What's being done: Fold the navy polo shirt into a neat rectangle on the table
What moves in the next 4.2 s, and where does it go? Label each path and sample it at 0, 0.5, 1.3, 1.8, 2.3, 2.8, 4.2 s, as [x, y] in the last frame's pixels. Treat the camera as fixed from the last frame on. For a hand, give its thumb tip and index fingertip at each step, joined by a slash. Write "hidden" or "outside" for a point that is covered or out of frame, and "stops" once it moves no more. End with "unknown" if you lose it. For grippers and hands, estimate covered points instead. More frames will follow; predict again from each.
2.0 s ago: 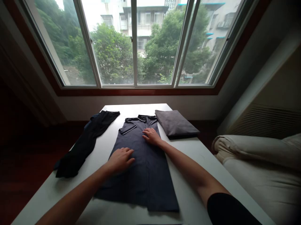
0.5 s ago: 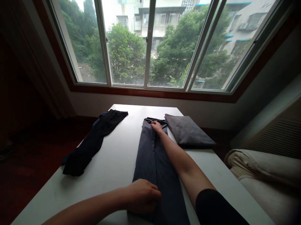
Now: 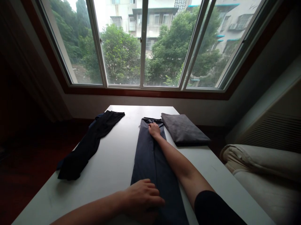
left hand: [157, 220]/[165, 207] [163, 217]/[170, 191] outside/[176, 205] [160, 205]/[166, 187] [156, 199]/[162, 176] outside/[179, 217] [161, 222]/[170, 197]
right hand: [150, 126]/[149, 125] [141, 132]/[141, 127] [138, 127]/[140, 122] [143, 131]/[142, 126] [152, 144]/[151, 136] stops

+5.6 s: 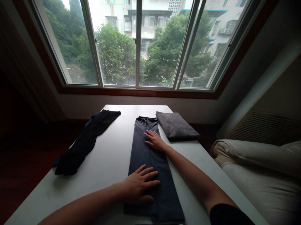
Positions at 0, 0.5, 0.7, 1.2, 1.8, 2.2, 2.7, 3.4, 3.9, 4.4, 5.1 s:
right hand: [146, 142]/[145, 133] [144, 145]/[141, 136] [146, 141]/[144, 134] [143, 144]/[142, 135] [140, 148]/[137, 139] [143, 146]/[140, 137] [142, 146]/[139, 137] [146, 141]/[145, 134] [156, 148]/[153, 147] [178, 191]/[168, 177] [162, 197]/[152, 190]

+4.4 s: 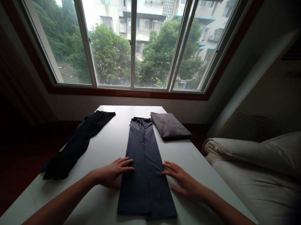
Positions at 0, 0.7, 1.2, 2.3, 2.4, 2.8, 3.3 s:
navy polo shirt: [144, 159] [141, 159] [138, 165] [135, 155] stops
left hand: [119, 187]/[135, 170] [127, 189]/[132, 195] [120, 142]/[126, 149] [123, 136]/[124, 132] [126, 138]/[127, 132] [128, 143]/[128, 137] [126, 143]/[127, 137]
right hand: [171, 188]/[162, 175] [155, 194]/[146, 188] [152, 141]/[148, 145] [138, 136]/[137, 133] [134, 140]/[132, 136] [135, 137]/[136, 132] [131, 144]/[128, 139]

